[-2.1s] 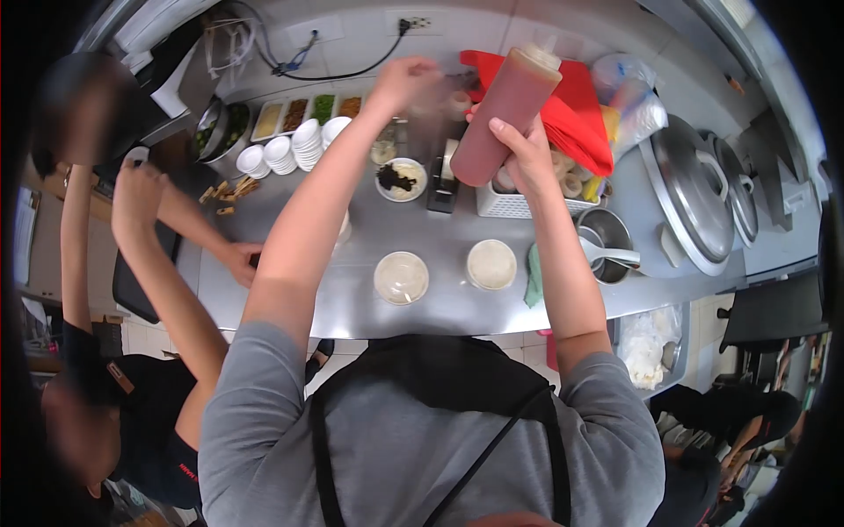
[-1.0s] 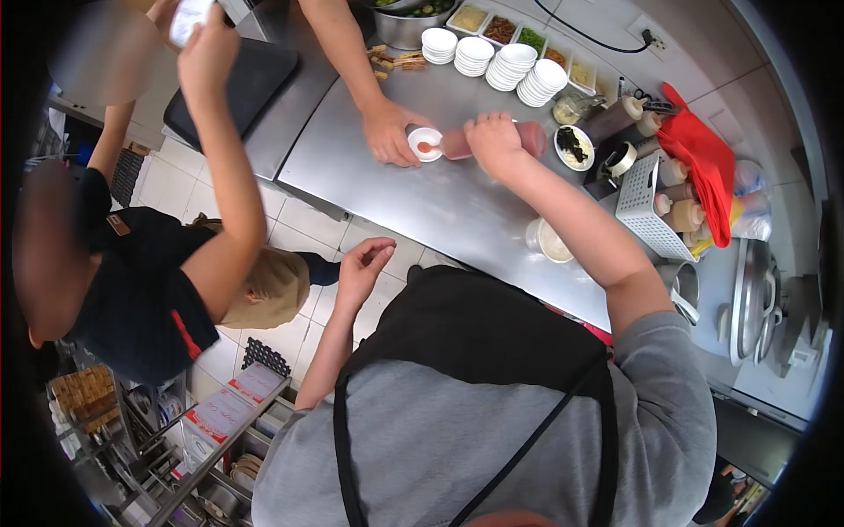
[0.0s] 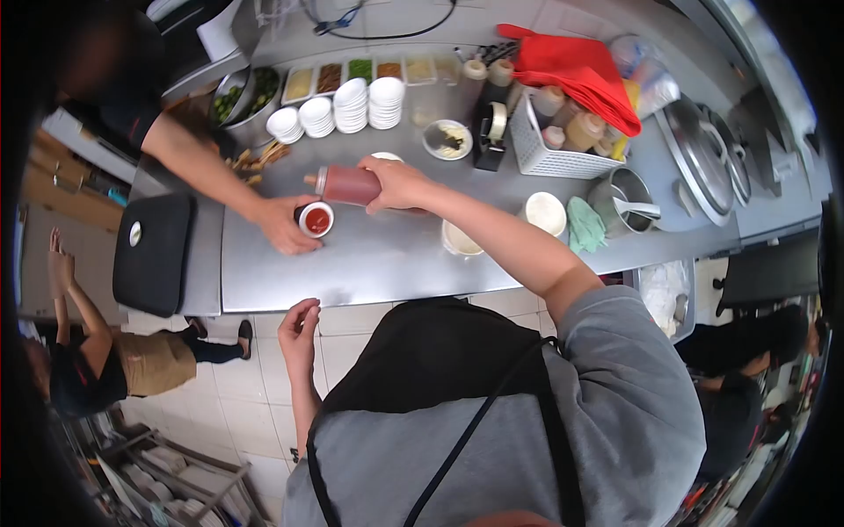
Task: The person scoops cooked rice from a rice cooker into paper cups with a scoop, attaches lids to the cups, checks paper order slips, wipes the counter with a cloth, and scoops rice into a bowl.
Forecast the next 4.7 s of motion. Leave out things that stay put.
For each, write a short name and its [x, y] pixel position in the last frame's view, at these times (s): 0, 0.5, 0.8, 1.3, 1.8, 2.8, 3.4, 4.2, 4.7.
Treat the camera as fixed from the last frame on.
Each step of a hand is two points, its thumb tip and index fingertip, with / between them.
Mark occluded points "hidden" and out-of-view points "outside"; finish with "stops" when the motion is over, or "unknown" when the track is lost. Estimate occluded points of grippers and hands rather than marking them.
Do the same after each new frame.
red sauce squeeze bottle: [348, 184] [579, 94] [581, 100] [583, 97] [559, 116] stops
white paper cup of rice: [386, 161] [386, 161] [386, 161] [386, 161] [386, 161] [386, 161] [380, 182] stops
paper order slip: hidden hidden hidden hidden hidden hidden hidden outside [193, 116]
left hand: [316, 310]/[315, 301] [389, 246]/[388, 239] [405, 196]/[403, 191] [478, 155]/[474, 153] [492, 167]/[490, 166] [407, 120]/[401, 114] [361, 178]/[353, 172] [216, 145]/[219, 146] [135, 116]/[192, 75]
right hand: [378, 207]/[366, 174] [573, 96]/[596, 78] [576, 104]/[605, 87] [577, 93]/[608, 89] [525, 139]/[531, 125] [488, 207]/[492, 209] [401, 204]/[393, 176] [174, 13]/outside [204, 95]/[194, 74]

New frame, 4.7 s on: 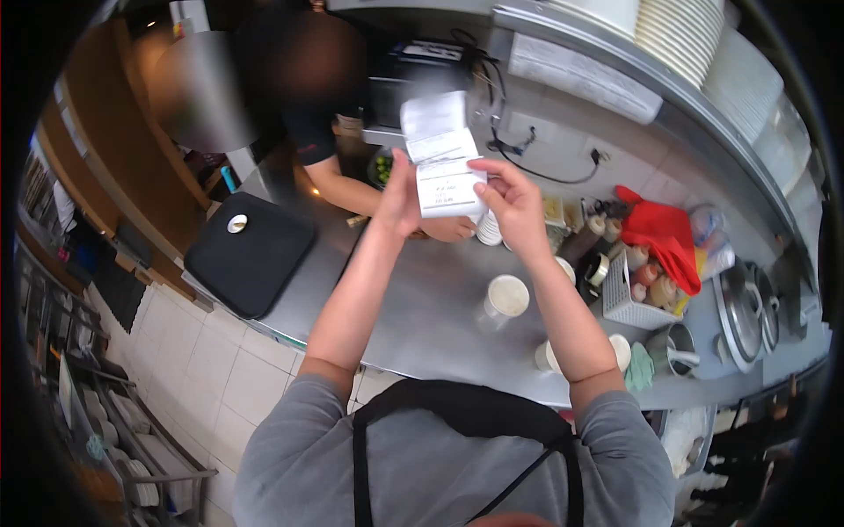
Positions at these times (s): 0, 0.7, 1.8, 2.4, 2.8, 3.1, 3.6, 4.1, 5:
small white sauce dish: hidden [467, 307] [444, 291] [492, 205] [526, 187] [541, 188] [531, 188] [402, 223] [335, 220]
small condiment spoon: hidden hidden hidden [554, 216] [558, 203] [552, 195] [565, 195] hidden hidden
paper order slip: [434, 116] [651, 136] [693, 136] [693, 136] [693, 136] [693, 136] [693, 136] hidden hidden
paper order slip: [451, 190] [563, 309] [566, 297] [566, 297] [566, 297] [566, 297] [566, 297] [566, 297] [572, 292]
paper order slip: [442, 150] [561, 274] [557, 318] hidden hidden hidden hidden hidden [574, 270]
left hand: [394, 148]/[449, 150] [563, 317]/[565, 304] [438, 280]/[441, 281] [478, 208]/[477, 204] [515, 189]/[517, 188] [528, 189]/[529, 191] [518, 189]/[520, 189] [391, 228]/[392, 225] [354, 243]/[356, 240]
right hand: [480, 185]/[477, 162] [684, 156]/[690, 141] [557, 203]/[558, 204] [563, 214]/[565, 214] [569, 208]/[569, 214] [564, 210]/[561, 202] [569, 204]/[568, 198] [570, 314]/[573, 309] [585, 292]/[589, 281]

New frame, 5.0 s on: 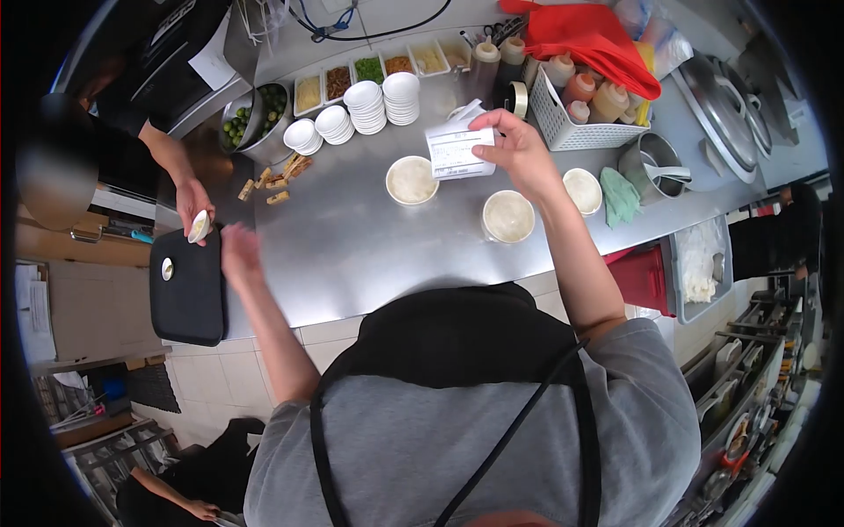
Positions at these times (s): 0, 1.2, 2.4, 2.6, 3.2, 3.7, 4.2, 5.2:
paper order slip: [462, 153] [485, 160] [621, 325] [642, 348] [660, 377] [679, 481] outside outside
paper order slip: [458, 121] [401, 139] [558, 183] [596, 206] [660, 312] [666, 458] outside hidden
left hand: [227, 231]/[232, 224] [361, 149]/[348, 121] [552, 174]/[568, 171] [595, 182]/[616, 199] [689, 298]/[689, 310] [679, 469]/[681, 473] outside unknown
right hand: [475, 148]/[474, 131] [499, 159]/[493, 129] [645, 323]/[629, 336] [658, 369]/[643, 368] [678, 397]/[663, 390] [678, 490]/[676, 489] outside outside

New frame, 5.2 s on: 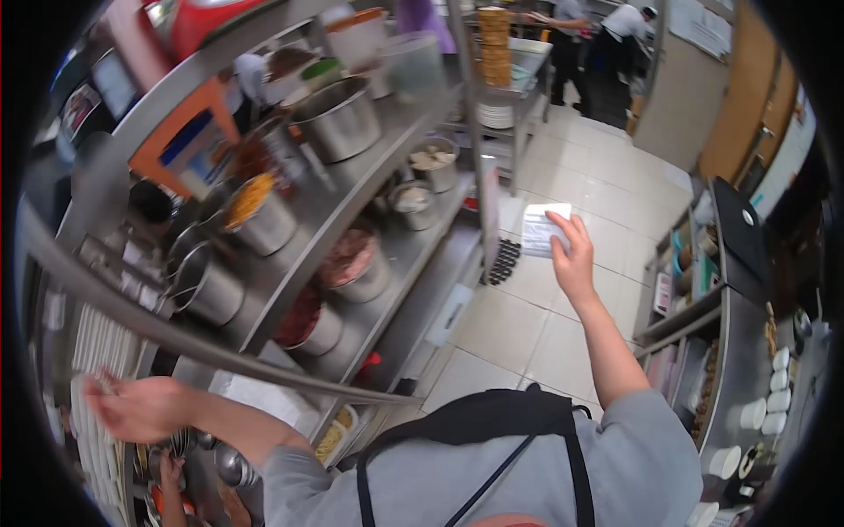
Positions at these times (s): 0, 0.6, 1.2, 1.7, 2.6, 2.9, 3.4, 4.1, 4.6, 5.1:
paper order slip: [545, 229] [576, 191] [591, 104] [594, 75] outside hidden hidden hidden hidden hidden
left hand: [105, 401]/[92, 392] [557, 189]/[555, 190] [602, 95]/[603, 96] [592, 75]/[587, 67] outside outside [526, 4]/[524, 0] [526, 9]/[523, 3] [577, 36]/[575, 34] [583, 50]/[584, 52]
right hand: [556, 239]/[550, 217] [596, 189]/[587, 182] [686, 303]/[686, 309] [599, 80]/[597, 77] [629, 70]/[628, 69] [584, 39]/[584, 37] [578, 62]/[579, 63] [549, 59]/[550, 60] [558, 63]/[556, 65] [555, 78]/[553, 79]

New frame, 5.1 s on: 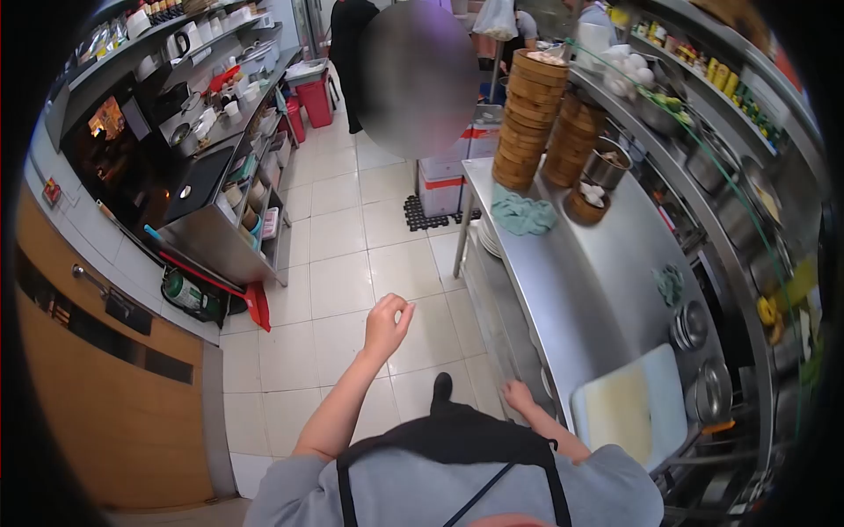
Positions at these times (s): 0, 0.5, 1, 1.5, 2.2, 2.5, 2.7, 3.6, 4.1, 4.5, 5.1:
white paper cup of rice: [232, 111] [232, 111] [232, 111] [232, 111] [232, 111] [232, 111] [232, 111] [232, 111] [218, 129] [208, 133] [208, 135]
lidded paper cup of rice: [251, 92] [251, 92] [251, 92] [251, 92] [251, 92] [251, 92] [251, 92] [248, 94] [225, 113] [215, 125] [215, 125]
left hand: [412, 310]/[405, 312] [297, 379]/[295, 383] [306, 190]/[304, 192] [279, 224]/[277, 229] [263, 102]/[260, 106] [243, 99]/[238, 109] [232, 103]/[228, 114] [227, 108]/[227, 110] [215, 124]/[214, 127] [212, 127]/[207, 131] [217, 114]/[215, 116]
right hand: [501, 389]/[506, 391] [404, 226]/[412, 228] [411, 155]/[411, 154] [329, 103]/[331, 103] [315, 88]/[315, 88] [275, 90]/[274, 90] [264, 91]/[263, 91] [251, 87]/[248, 92] [228, 101]/[224, 105] [236, 83]/[233, 82] [260, 92]/[259, 87]

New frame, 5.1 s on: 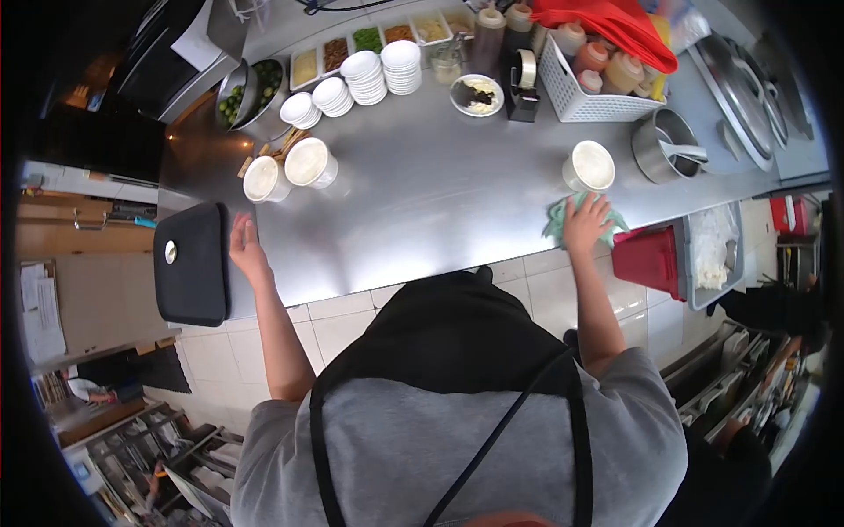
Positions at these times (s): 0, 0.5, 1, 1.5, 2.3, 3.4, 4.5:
lidded paper cup of rice: [310, 163] [310, 163] [310, 163] [310, 163] [327, 145] [352, 132] [352, 132]
green cleaning cloth: [582, 221] [402, 137] [443, 136] [514, 176] [309, 286] [417, 248] hidden
left hand: [249, 223]/[248, 216] [249, 277]/[251, 270] [225, 291]/[230, 287] [299, 186]/[288, 167] [331, 158]/[324, 108] [268, 151]/[262, 144] [489, 113]/[482, 102]
right hand: [570, 202]/[594, 191] [387, 111]/[392, 101] [432, 143]/[416, 128] [503, 194]/[496, 169] [324, 304]/[304, 308] [416, 269]/[402, 251] [717, 226]/[716, 221]

